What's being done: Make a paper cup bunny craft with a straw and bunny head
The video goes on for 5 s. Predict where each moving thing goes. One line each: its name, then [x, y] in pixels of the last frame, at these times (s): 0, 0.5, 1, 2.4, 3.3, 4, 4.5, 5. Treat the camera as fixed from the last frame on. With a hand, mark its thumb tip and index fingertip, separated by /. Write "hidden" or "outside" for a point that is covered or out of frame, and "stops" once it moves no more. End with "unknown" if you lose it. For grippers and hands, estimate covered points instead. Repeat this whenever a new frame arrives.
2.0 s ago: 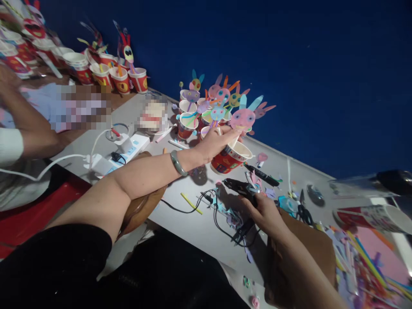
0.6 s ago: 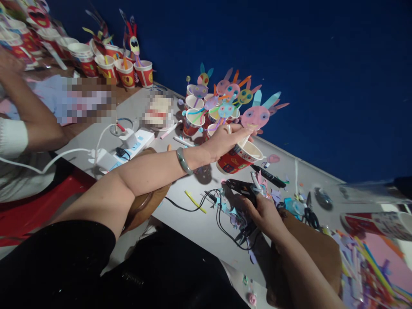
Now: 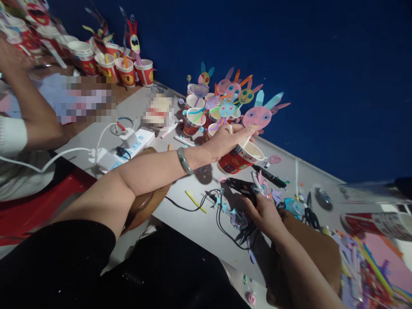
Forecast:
red paper cup with pink bunny head and straw: [241, 157] [240, 158] [233, 167] [226, 176] [230, 165] [232, 160] stops
black hot glue gun: [243, 187] [243, 188] [247, 190] [258, 197] [281, 187] stops
left hand: [257, 127]/[258, 136] [260, 127]/[259, 137] [257, 148]/[255, 157] [249, 167]/[248, 169] [252, 147]/[248, 156] [252, 138]/[250, 147] stops
right hand: [241, 195]/[252, 205] [240, 196]/[250, 206] [242, 197]/[249, 206] [252, 202]/[252, 201] [274, 194]/[272, 184] [228, 177]/[227, 179] [227, 178]/[227, 182] [227, 178]/[228, 182]

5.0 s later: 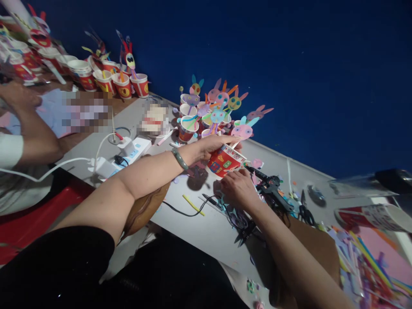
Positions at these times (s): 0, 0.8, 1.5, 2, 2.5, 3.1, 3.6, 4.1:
red paper cup with pink bunny head and straw: [225, 161] [230, 157] [229, 156] [229, 167] [235, 175] [238, 177] stops
small pink paper cutout: hidden hidden [235, 180] [262, 183] [280, 179] [251, 183] [254, 182] [255, 185]
left hand: [240, 140]/[240, 147] [241, 128]/[242, 137] [239, 126]/[237, 136] [244, 142]/[240, 151] [252, 156]/[245, 164] [254, 164]/[247, 168] [252, 171]/[247, 171] [254, 174]/[241, 169]
right hand: [223, 181]/[224, 184] [223, 180]/[222, 183] [237, 179]/[238, 182] [266, 185]/[264, 186] [283, 183]/[281, 182] [255, 193]/[253, 195] [260, 191]/[257, 193] [262, 189]/[258, 189]

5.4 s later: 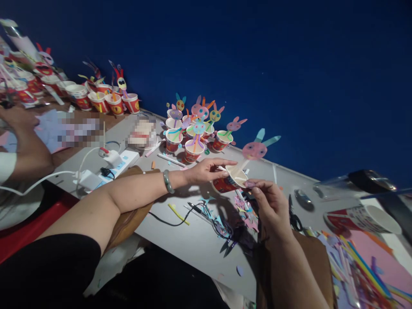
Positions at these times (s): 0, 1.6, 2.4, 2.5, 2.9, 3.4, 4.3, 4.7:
red paper cup with pink bunny head and straw: [230, 180] [224, 187] [216, 189] [215, 189] [216, 188] [217, 187] [215, 187] [211, 187]
small pink paper cutout: [250, 183] [238, 179] [227, 181] [227, 181] [228, 176] [229, 175] [220, 179] [208, 181]
left hand: [230, 175]/[237, 166] [225, 182]/[231, 180] [227, 188]/[225, 181] [227, 187]/[226, 181] [227, 184]/[225, 178] [228, 173]/[225, 170] [223, 162]/[215, 165] [196, 176]/[204, 174]
right hand: [253, 187]/[251, 187] [235, 183]/[238, 186] [228, 183]/[232, 188] [228, 183]/[230, 187] [224, 175]/[232, 184] [226, 176]/[231, 177] [221, 179]/[225, 182] [208, 180]/[210, 184]

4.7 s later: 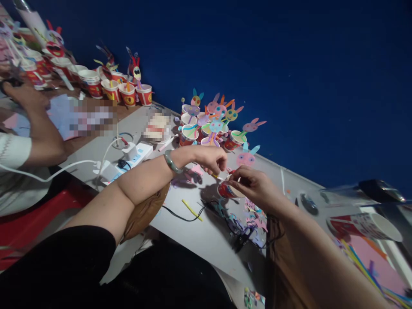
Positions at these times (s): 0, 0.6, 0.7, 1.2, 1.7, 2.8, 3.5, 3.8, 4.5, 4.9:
red paper cup with pink bunny head and straw: [230, 187] [228, 189] [228, 189] [229, 188] [234, 187] [237, 185] [242, 177] [245, 173] [255, 175] [264, 176]
left hand: [215, 175]/[222, 173] [210, 183]/[214, 182] [211, 183]/[215, 181] [215, 180]/[215, 179] [218, 179]/[215, 177] [218, 181]/[221, 177] [233, 166]/[228, 168] [240, 170]/[235, 153] [247, 162]/[236, 144] [229, 147]/[228, 155]
right hand: [229, 180]/[229, 184] [224, 178]/[222, 182] [223, 178]/[222, 182] [223, 176]/[220, 179] [292, 178]/[293, 178] [242, 197]/[240, 196] [245, 186]/[246, 188] [248, 181]/[248, 183] [253, 186]/[254, 184] [260, 188]/[260, 185]

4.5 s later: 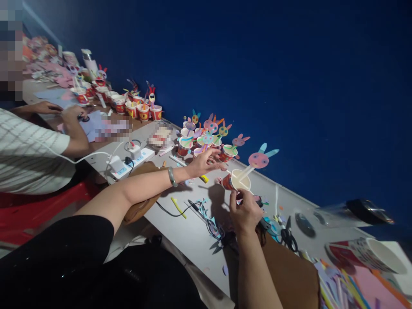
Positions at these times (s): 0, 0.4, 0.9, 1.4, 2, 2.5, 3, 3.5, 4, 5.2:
red paper cup with pink bunny head and straw: [236, 181] [242, 181] [239, 181] [233, 181] [234, 183] [235, 182] [233, 182] [235, 182] [223, 183] [224, 202]
left hand: [224, 165]/[220, 152] [213, 154]/[212, 161] [224, 176]/[224, 164] [220, 171]/[220, 171] [220, 171]/[219, 172] [223, 174]/[222, 171] [222, 171]/[220, 170] [224, 181]/[225, 163] [218, 196]/[227, 182] [217, 213]/[230, 204]
right hand: [233, 190]/[235, 189] [238, 191]/[240, 190] [237, 192]/[238, 190] [231, 193]/[232, 191] [231, 194]/[233, 193] [232, 193]/[234, 193] [230, 193]/[232, 193] [231, 193]/[232, 193] [232, 196]/[238, 193] [236, 200]/[233, 204]

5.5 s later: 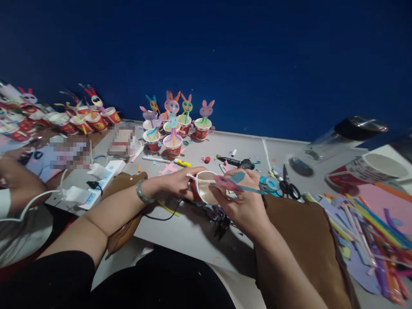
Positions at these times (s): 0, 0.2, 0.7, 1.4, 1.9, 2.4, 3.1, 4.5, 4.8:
red paper cup with pink bunny head and straw: [205, 187] [205, 187] [204, 187] [206, 183] [211, 177] [215, 174] [217, 167] [221, 164] [221, 164]
left hand: [201, 202]/[212, 185] [201, 202]/[212, 183] [200, 200]/[210, 181] [205, 198]/[213, 183] [203, 187]/[209, 171] [207, 180]/[204, 178] [206, 179]/[204, 177] [213, 182]/[208, 182] [211, 182]/[206, 182]
right hand: [215, 183]/[212, 187] [213, 182]/[213, 190] [213, 184]/[210, 189] [212, 181]/[213, 191] [219, 174]/[217, 175] [225, 170]/[222, 167] [243, 164]/[243, 158] [202, 174]/[208, 170] [201, 175]/[207, 168]

